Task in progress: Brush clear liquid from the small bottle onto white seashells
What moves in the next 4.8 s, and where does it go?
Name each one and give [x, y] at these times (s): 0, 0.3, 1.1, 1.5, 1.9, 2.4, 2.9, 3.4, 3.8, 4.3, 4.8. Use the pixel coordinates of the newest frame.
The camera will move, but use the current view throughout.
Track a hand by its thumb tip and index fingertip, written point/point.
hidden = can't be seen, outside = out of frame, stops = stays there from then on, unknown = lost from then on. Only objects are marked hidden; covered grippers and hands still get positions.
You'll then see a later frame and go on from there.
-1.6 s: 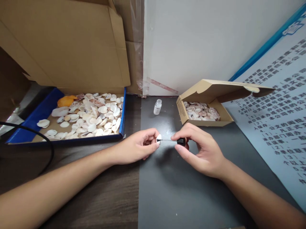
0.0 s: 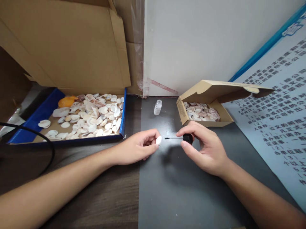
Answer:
black bottle cap with brush: [184, 138] [183, 138] [179, 141] [182, 139] [183, 139] [180, 139] [180, 142] [180, 142] [181, 140] [179, 143] [180, 139]
left hand: [163, 145]/[157, 147] [163, 145]/[157, 147] [163, 146]/[157, 147] [162, 145]/[157, 147] [162, 145]/[157, 147] [159, 145]/[155, 146] [159, 144]/[155, 145] [159, 145]/[155, 145] [160, 144]/[155, 144] [162, 142]/[156, 143] [161, 139]/[155, 141]
right hand: [181, 142]/[178, 139] [180, 142]/[178, 142] [179, 144]/[176, 143] [179, 144]/[178, 143] [179, 143]/[179, 142] [178, 143]/[177, 142] [177, 145]/[176, 144] [178, 146]/[176, 146] [178, 145]/[177, 146] [177, 146]/[177, 146] [178, 144]/[177, 143]

